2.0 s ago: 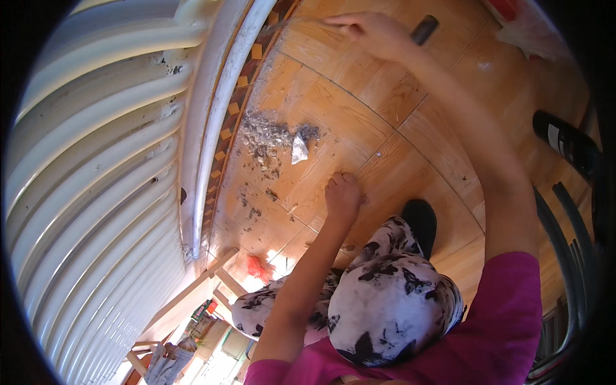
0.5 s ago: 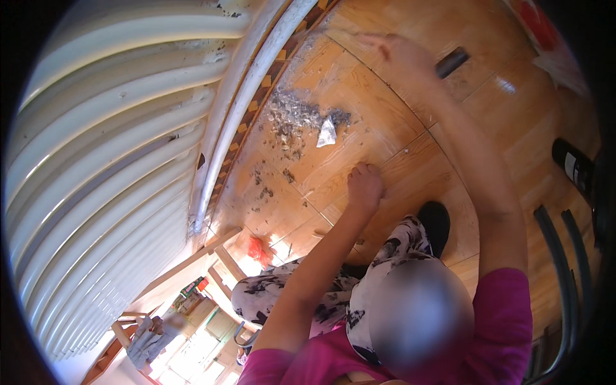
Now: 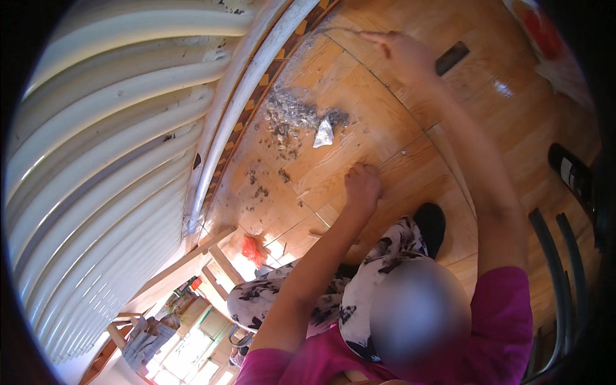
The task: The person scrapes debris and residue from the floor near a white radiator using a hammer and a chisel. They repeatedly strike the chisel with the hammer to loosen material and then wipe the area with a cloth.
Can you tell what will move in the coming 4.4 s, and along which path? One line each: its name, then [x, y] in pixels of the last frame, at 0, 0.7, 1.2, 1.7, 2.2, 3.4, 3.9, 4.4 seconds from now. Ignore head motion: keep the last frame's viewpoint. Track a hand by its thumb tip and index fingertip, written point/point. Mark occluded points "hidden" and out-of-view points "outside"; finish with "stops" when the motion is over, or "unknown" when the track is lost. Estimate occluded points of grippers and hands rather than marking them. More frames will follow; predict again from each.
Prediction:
metal hammer with chisel-ended handle: [387, 43] [388, 43] [408, 18] [380, 34] [398, 26] [400, 31] [405, 42] [409, 108]
left hand: [378, 189]/[370, 176] [377, 189]/[368, 174] [380, 193]/[369, 175] [378, 192]/[368, 176] [379, 192]/[368, 175] [379, 190]/[369, 173] [381, 185]/[369, 170] [398, 74]/[412, 87]
right hand: [387, 52]/[362, 39] [395, 50]/[375, 35] [402, 19]/[384, 10] [386, 39]/[362, 26] [408, 32]/[382, 17] [414, 48]/[390, 21] [414, 50]/[380, 28] [401, 115]/[392, 98]

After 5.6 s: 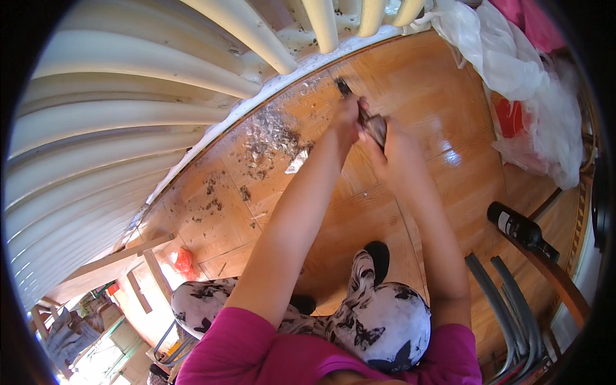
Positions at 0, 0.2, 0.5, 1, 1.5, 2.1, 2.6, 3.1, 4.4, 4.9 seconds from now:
metal hammer with chisel-ended handle: [361, 112] [352, 100] [353, 103] [366, 99] [375, 100] [353, 102] [383, 137] [383, 118] [384, 164] [381, 153]
left hand: [354, 92]/[362, 96] [351, 87]/[358, 90] [351, 91]/[359, 94] [357, 80]/[367, 86] [367, 88]/[376, 93] [346, 90]/[354, 94] [378, 116]/[383, 123] [378, 105]/[384, 112] [384, 143]/[387, 150] [378, 135]/[383, 143]
right hand: [363, 131]/[380, 131] [362, 124]/[378, 124] [360, 129]/[377, 128] [373, 118]/[387, 120] [381, 121]/[395, 122] [363, 126]/[377, 124] [390, 169]/[401, 161] [393, 154]/[401, 146] [389, 205]/[400, 188] [388, 192]/[397, 179]

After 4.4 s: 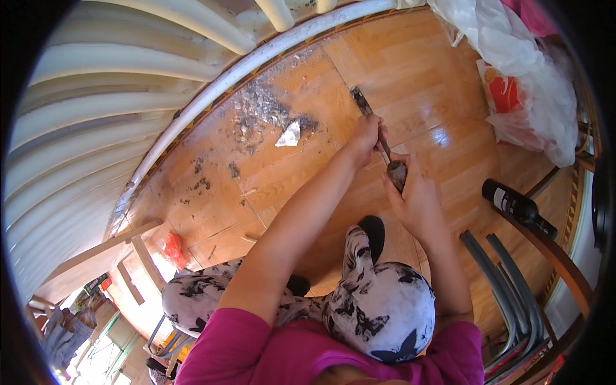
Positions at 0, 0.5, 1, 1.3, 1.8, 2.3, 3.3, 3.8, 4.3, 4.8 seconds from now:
metal hammer with chisel-ended handle: [379, 135] [376, 122] [349, 97] [348, 96] [322, 113] [326, 108] [340, 82] [338, 95] [328, 92] [316, 89]
left hand: [378, 115]/[381, 122] [371, 107]/[376, 115] [343, 79]/[349, 85] [343, 76]/[351, 87] [324, 90]/[325, 99] [328, 83]/[330, 95] [337, 72]/[345, 82] [334, 76]/[341, 85] [326, 78]/[334, 87] [317, 79]/[323, 87]
right hand: [387, 173]/[398, 157] [385, 160]/[395, 147] [351, 121]/[368, 116] [354, 131]/[365, 111] [334, 157]/[333, 128] [332, 154]/[335, 123] [342, 107]/[352, 99] [333, 117]/[347, 103] [320, 121]/[339, 105] [310, 117]/[329, 104]

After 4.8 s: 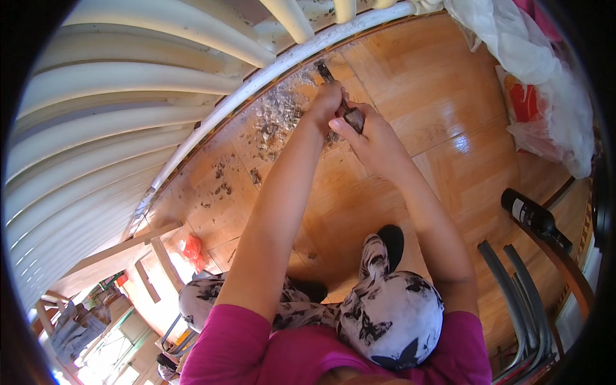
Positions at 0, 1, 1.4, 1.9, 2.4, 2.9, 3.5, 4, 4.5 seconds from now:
metal hammer with chisel-ended handle: [341, 97] [373, 152] [355, 125] [345, 110] [335, 119] [337, 142] [416, 184] [399, 183] [399, 183]
left hand: [341, 86]/[348, 95] [369, 131]/[375, 142] [350, 104]/[357, 115] [343, 96]/[350, 107] [332, 105]/[339, 115] [330, 121]/[335, 135] [259, 251]/[255, 239] [250, 248]/[243, 242] [212, 254]/[194, 251]
right hand: [336, 127]/[354, 113] [373, 192]/[388, 163] [350, 159]/[366, 139] [340, 144]/[354, 126] [332, 157]/[347, 135] [360, 173]/[355, 147] [427, 212]/[428, 193] [309, 198]/[302, 185] [296, 240]/[296, 228]

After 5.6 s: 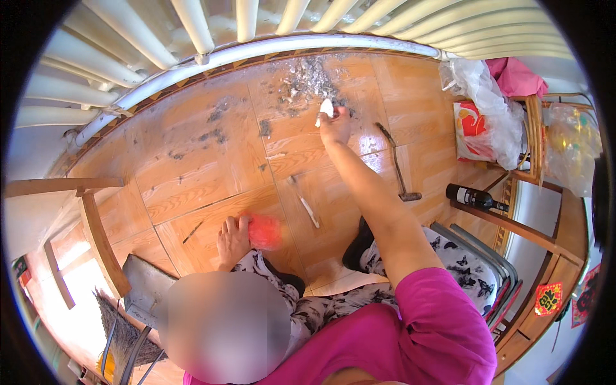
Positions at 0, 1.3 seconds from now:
crumpled white cloth: [325, 111] [393, 101]
right hand: [319, 114]/[330, 111] [383, 108]/[392, 103]

